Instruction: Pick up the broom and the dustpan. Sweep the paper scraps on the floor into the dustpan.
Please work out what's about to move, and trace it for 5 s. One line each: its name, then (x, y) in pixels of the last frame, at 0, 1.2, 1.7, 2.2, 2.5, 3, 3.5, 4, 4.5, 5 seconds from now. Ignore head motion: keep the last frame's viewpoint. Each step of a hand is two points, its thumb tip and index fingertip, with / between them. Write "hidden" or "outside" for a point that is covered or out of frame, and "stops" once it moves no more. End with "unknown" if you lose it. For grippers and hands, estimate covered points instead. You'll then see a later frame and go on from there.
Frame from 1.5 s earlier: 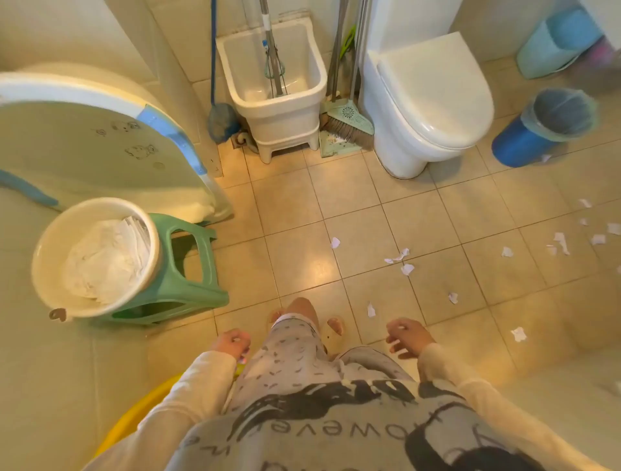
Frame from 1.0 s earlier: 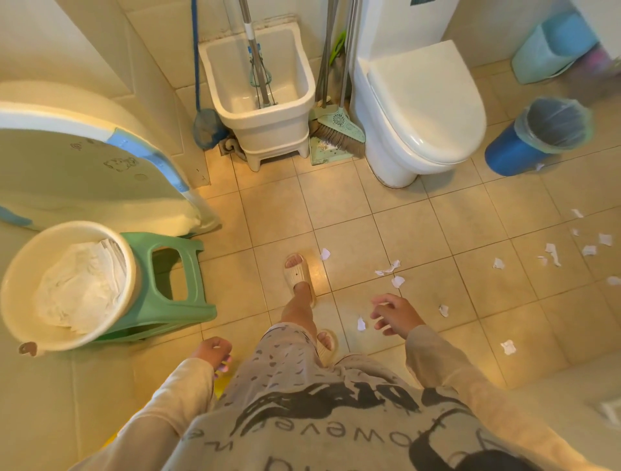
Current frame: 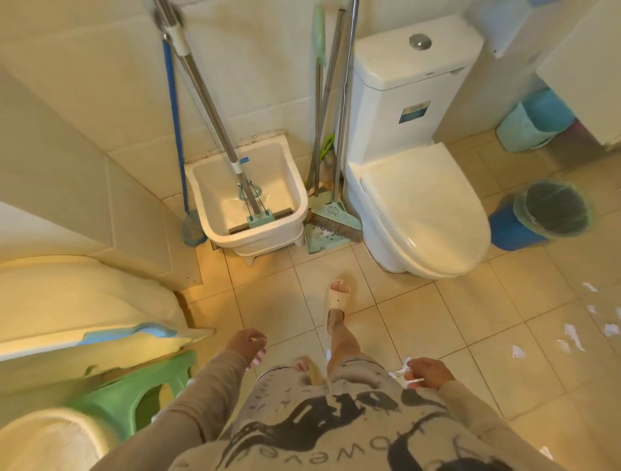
green broom with metal pole: (343, 126) (343, 126) (343, 126) (349, 83) (351, 97) (371, 126) (342, 174) (333, 238) (361, 327) (369, 375)
green long-handled dustpan: (322, 235) (322, 235) (322, 235) (322, 235) (332, 141) (345, 152) (326, 164) (321, 181) (348, 300) (353, 323)
left hand: (260, 340)/(265, 342) (283, 172)/(287, 179) (307, 18)/(310, 6) (315, 40)/(324, 34) (334, 69)/(340, 69) (342, 107)/(339, 116) (346, 117)/(341, 126) (360, 151)/(364, 148) (373, 257)/(384, 242) (374, 274)/(379, 260)
right hand: (410, 370)/(407, 371) (376, 186)/(373, 188) (359, 44)/(357, 37) (371, 9)/(348, 22) (351, 64)/(352, 61) (365, 121)/(371, 108) (341, 180)/(343, 175) (333, 253)/(337, 252) (341, 349)/(340, 347) (348, 400)/(356, 405)

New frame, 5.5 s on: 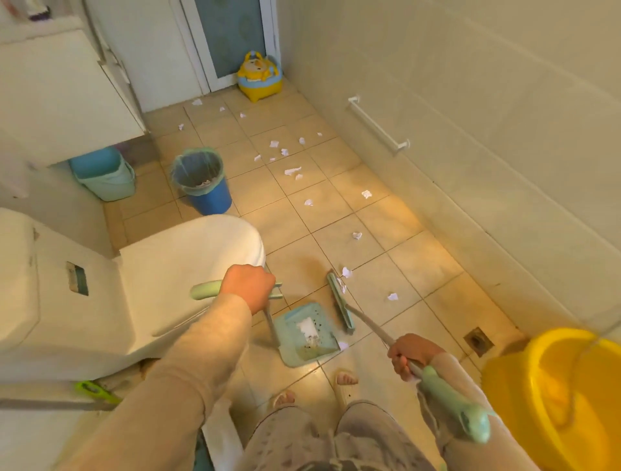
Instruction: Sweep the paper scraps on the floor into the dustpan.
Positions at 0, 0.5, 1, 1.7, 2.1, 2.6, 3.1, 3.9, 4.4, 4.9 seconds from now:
green broom with metal pole: (376, 330) (379, 372) (365, 379) (432, 346) (463, 315) (449, 326) (430, 289) (425, 296) (405, 312) (405, 287)
green long-handled dustpan: (306, 333) (291, 350) (295, 347) (342, 323) (367, 311) (362, 311) (339, 306) (334, 304) (332, 302) (329, 299)
white paper scrap: (393, 296) (393, 296) (393, 296) (393, 296) (393, 296) (367, 297) (381, 278) hidden hidden hidden
left hand: (262, 289)/(257, 285) (241, 309)/(243, 306) (254, 303)/(256, 299) (325, 283)/(320, 278) (345, 279)/(338, 277) (343, 277)/(336, 274) (314, 287)/(304, 285) (306, 277)/(299, 274) (301, 272)/(294, 269) (301, 264)/(297, 262)
right hand: (397, 360)/(396, 357) (390, 406)/(388, 405) (380, 411)/(381, 409) (443, 383)/(441, 380) (476, 331)/(480, 326) (485, 347)/(488, 344) (454, 310)/(452, 307) (453, 312)/(453, 312) (424, 324)/(423, 324) (427, 302)/(422, 302)

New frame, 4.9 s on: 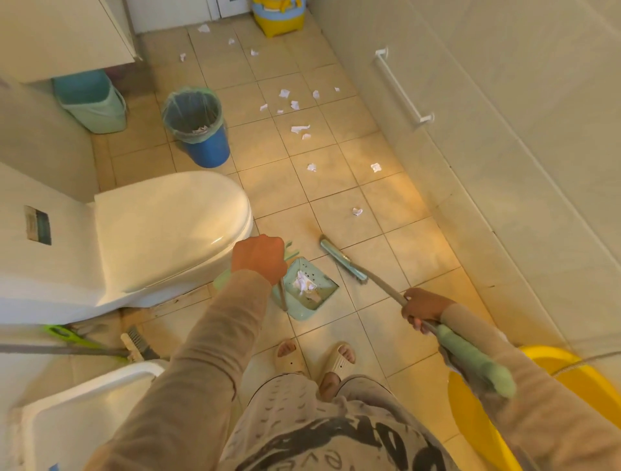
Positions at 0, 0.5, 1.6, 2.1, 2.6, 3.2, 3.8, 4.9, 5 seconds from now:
green broom with metal pole: (390, 289) (388, 327) (385, 310) (413, 272) (455, 200) (434, 204) (442, 204) (476, 100) (472, 98)
green long-handled dustpan: (307, 288) (300, 293) (308, 286) (340, 234) (380, 185) (377, 173) (372, 173) (416, 101) (415, 100)
left hand: (276, 255)/(272, 251) (272, 251)/(270, 248) (282, 253)/(273, 250) (310, 213)/(299, 210) (348, 156)/(334, 155) (348, 151)/(335, 152) (350, 142)/(340, 144) (381, 78)/(370, 79) (377, 78)/(366, 79)
right hand: (409, 316)/(405, 313) (411, 357)/(404, 343) (397, 343)/(393, 340) (421, 300)/(418, 296) (470, 218)/(463, 216) (446, 221)/(446, 223) (455, 221)/(450, 224) (482, 115)/(487, 111) (479, 113)/(482, 107)

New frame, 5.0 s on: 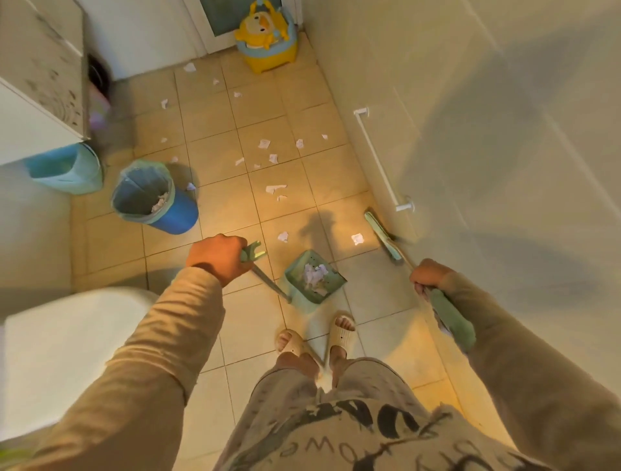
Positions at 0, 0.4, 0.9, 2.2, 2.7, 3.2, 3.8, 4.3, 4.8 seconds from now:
green broom with metal pole: (409, 264) (405, 291) (375, 282) (308, 282) (309, 255) (314, 174) (290, 130) (296, 150) (301, 146)
green long-handled dustpan: (313, 280) (306, 277) (284, 283) (206, 287) (213, 257) (223, 182) (222, 155) (212, 162) (212, 158)
left hand: (254, 258)/(244, 252) (245, 259)/(234, 257) (228, 274)/(215, 270) (158, 280)/(148, 283) (168, 254)/(156, 259) (171, 182)/(163, 191) (176, 152)/(167, 163) (173, 152)/(167, 160) (169, 150)/(161, 159)
right hand: (419, 286)/(418, 285) (428, 310)/(425, 305) (399, 306)/(392, 303) (332, 296)/(330, 296) (326, 279)/(322, 278) (331, 188)/(328, 187) (306, 141)/(306, 143) (314, 155)/(311, 154) (317, 159)/(313, 158)

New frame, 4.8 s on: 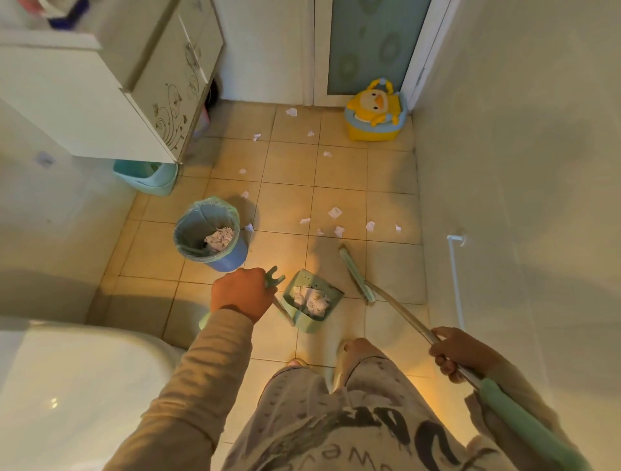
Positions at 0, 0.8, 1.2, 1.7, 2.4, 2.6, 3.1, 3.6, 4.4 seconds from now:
green broom with metal pole: (412, 320) (478, 225) (459, 190) (460, 219) (447, 231) (461, 218) (407, 180) (411, 206) (367, 194)
green long-handled dustpan: (311, 300) (390, 213) (392, 203) (384, 203) (377, 209) (370, 207) (338, 208) (329, 207) (314, 205)
small white paper scrap: (305, 220) (305, 220) (305, 220) (305, 220) (305, 220) (305, 220) (305, 220) (305, 220) (313, 202)
left hand: (272, 278)/(258, 279) (355, 197)/(341, 201) (364, 187)/(352, 189) (359, 181)/(350, 184) (351, 187)/(342, 188) (330, 197)/(317, 198) (303, 206)/(291, 211) (296, 196)/(283, 197) (285, 206)/(271, 211)
right hand: (429, 352)/(422, 341) (497, 249)/(497, 244) (467, 205)/(469, 203) (483, 235)/(483, 231) (468, 247)/(468, 243) (488, 233)/(484, 229) (423, 194)/(424, 190) (433, 212)/(427, 216) (381, 203)/(384, 208)

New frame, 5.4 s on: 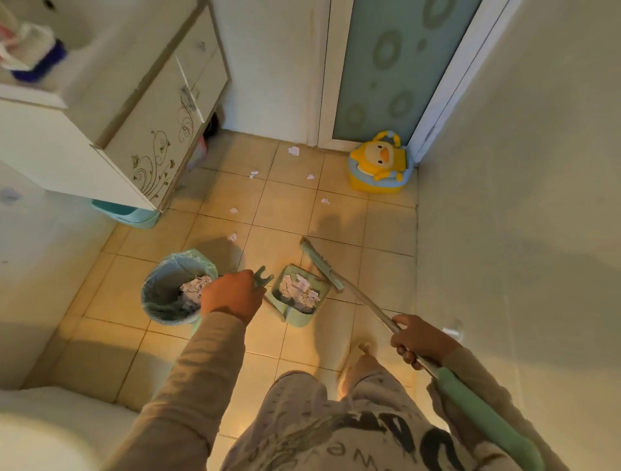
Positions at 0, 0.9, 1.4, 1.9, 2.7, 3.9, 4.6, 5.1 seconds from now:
green broom with metal pole: (378, 312) (445, 213) (418, 168) (392, 133) (411, 154) (368, 87) (385, 101) (341, 71)
green long-handled dustpan: (298, 294) (364, 192) (345, 155) (339, 143) (335, 145) (344, 107) (334, 112) (328, 105)
left hand: (263, 279)/(247, 281) (318, 188)/(304, 203) (306, 144)/(296, 153) (312, 135)/(302, 140) (302, 130)/(289, 133) (318, 109)/(310, 120) (308, 110)/(298, 118) (315, 110)/(309, 119)
right hand: (394, 340)/(387, 337) (464, 226)/(452, 225) (436, 178)/(428, 181) (405, 146)/(405, 145) (433, 157)/(421, 160) (387, 98)/(390, 91) (405, 100)/(400, 102) (355, 75)/(355, 67)

